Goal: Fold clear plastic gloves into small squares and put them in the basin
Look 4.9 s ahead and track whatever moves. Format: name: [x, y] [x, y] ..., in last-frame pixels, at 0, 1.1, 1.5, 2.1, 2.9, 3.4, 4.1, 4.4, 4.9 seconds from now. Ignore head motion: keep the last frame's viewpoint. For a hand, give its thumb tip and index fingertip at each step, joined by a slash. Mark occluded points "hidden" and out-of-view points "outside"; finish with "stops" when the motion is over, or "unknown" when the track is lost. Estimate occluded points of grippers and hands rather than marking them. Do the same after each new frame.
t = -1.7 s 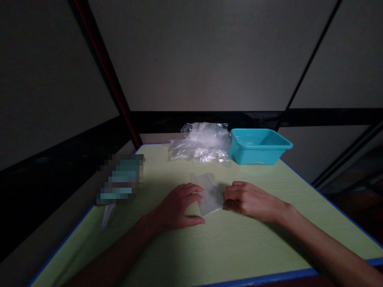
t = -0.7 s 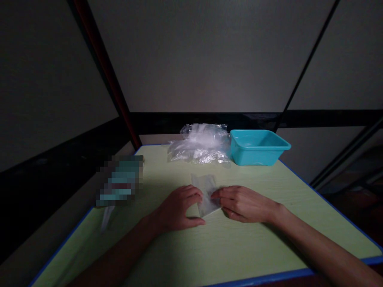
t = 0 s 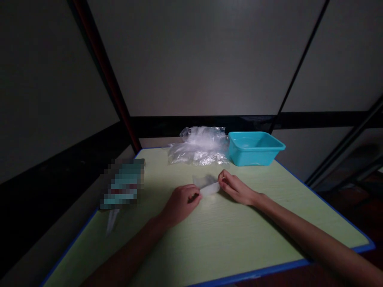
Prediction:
left hand: [200, 196]/[199, 201] [199, 190]/[191, 177] [200, 191]/[192, 178] [199, 190]/[191, 178] [207, 195]/[205, 181] [208, 198]/[205, 182] [209, 201]/[204, 183] [210, 203]/[203, 181] unknown
right hand: [221, 184]/[221, 185] [214, 179]/[214, 172] [214, 177]/[215, 172] [202, 196]/[200, 179] unknown

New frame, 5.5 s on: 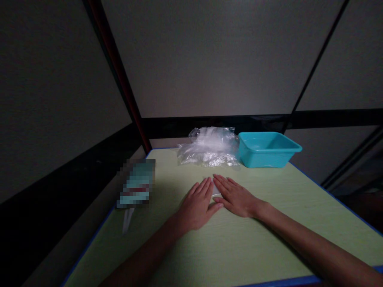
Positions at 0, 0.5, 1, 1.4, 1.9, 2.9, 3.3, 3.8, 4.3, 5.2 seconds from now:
left hand: [222, 206]/[216, 183] [221, 207]/[213, 180] [223, 212]/[219, 188] [218, 205]/[212, 179] [208, 200]/[215, 183] [206, 205]/[212, 191] [207, 201]/[211, 187] [212, 188]/[208, 191] [209, 181]/[207, 188] [209, 183]/[208, 188]

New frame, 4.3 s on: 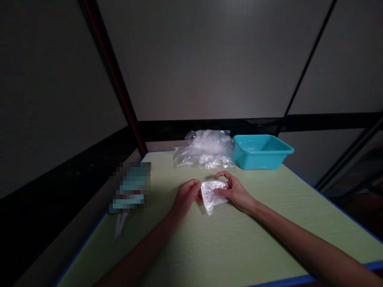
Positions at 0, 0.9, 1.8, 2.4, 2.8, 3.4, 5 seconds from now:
folded clear plastic glove: [214, 195] [215, 193] [213, 196] [212, 185] [204, 193] [210, 197] [275, 154]
left hand: [204, 184]/[203, 190] [204, 185]/[204, 191] [202, 184]/[201, 191] [206, 188]/[218, 190] [204, 193]/[204, 191] [205, 191]/[212, 188] [242, 145]/[238, 146]
right hand: [214, 192]/[216, 178] [216, 191]/[219, 177] [213, 193]/[216, 179] [220, 190]/[213, 182] [210, 215]/[200, 213] [222, 194]/[204, 189] [280, 151]/[274, 142]

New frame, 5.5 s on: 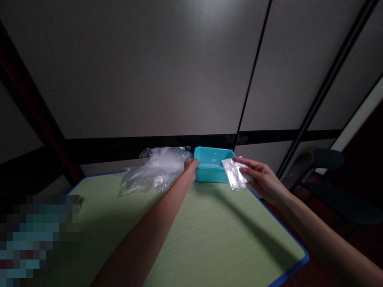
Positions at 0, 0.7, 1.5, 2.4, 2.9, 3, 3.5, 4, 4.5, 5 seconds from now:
folded clear plastic glove: [236, 174] [209, 209] [196, 212] [193, 218] [193, 219] [192, 218] [194, 219] [195, 221] [194, 222] [208, 178]
turquoise plastic basin: [215, 164] [208, 217] [203, 215] [204, 216] [206, 216] [207, 216] [207, 216] [207, 217] [209, 217] [222, 189]
left hand: [198, 156]/[197, 157] [171, 231]/[169, 222] [168, 233]/[164, 226] [170, 232]/[168, 226] [170, 233]/[169, 225] [171, 233]/[170, 224] [170, 233]/[167, 227] [169, 233]/[167, 227] [170, 234]/[169, 226] [194, 202]/[188, 199]
right hand: [240, 169]/[235, 160] [213, 200]/[200, 201] [200, 205]/[189, 205] [201, 214]/[192, 211] [201, 214]/[193, 212] [198, 213]/[191, 211] [197, 216]/[189, 209] [198, 220]/[186, 212] [199, 218]/[192, 211] [223, 167]/[218, 163]

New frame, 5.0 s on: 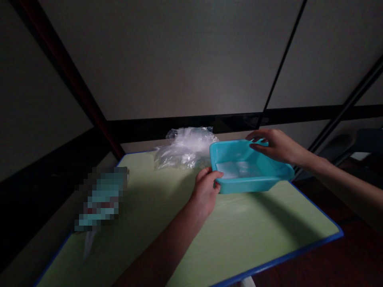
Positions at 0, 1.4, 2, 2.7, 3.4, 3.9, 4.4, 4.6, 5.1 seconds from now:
turquoise plastic basin: [249, 166] [244, 155] stops
unfolded clear plastic glove: hidden hidden [190, 153] [184, 153] [189, 204] [198, 214] [203, 222] [206, 220] [200, 215]
left hand: [223, 176]/[217, 173] [202, 191]/[198, 184] [180, 191]/[178, 187] [177, 190]/[176, 186] [164, 179]/[163, 176] [176, 186]/[175, 181] [183, 193]/[183, 187] [183, 195]/[182, 187] [163, 179]/[159, 177]
right hand: [251, 145]/[245, 142] [202, 155]/[197, 154] [189, 156]/[190, 150] [183, 147]/[182, 148] [194, 197]/[189, 190] [197, 203]/[193, 196] [192, 208]/[186, 187] [194, 202]/[191, 182] [196, 196]/[197, 178]

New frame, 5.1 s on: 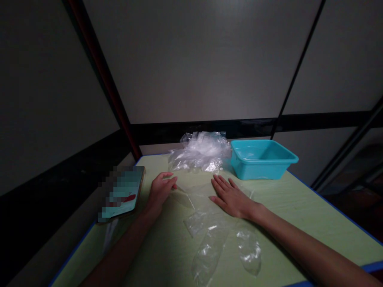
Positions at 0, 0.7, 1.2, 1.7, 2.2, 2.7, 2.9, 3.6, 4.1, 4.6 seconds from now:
unfolded clear plastic glove: [215, 219] [214, 215] [214, 214] [210, 212] [211, 210] [209, 211] [208, 211] [207, 210] [204, 209] [204, 208]
left hand: [179, 178]/[175, 176] [194, 194]/[195, 193] [194, 217]/[195, 199] [183, 191]/[183, 186] [211, 194]/[206, 180] [191, 191]/[187, 179] [185, 189]/[181, 178] [191, 192]/[189, 180] [178, 194]/[182, 182] [179, 192]/[180, 181]

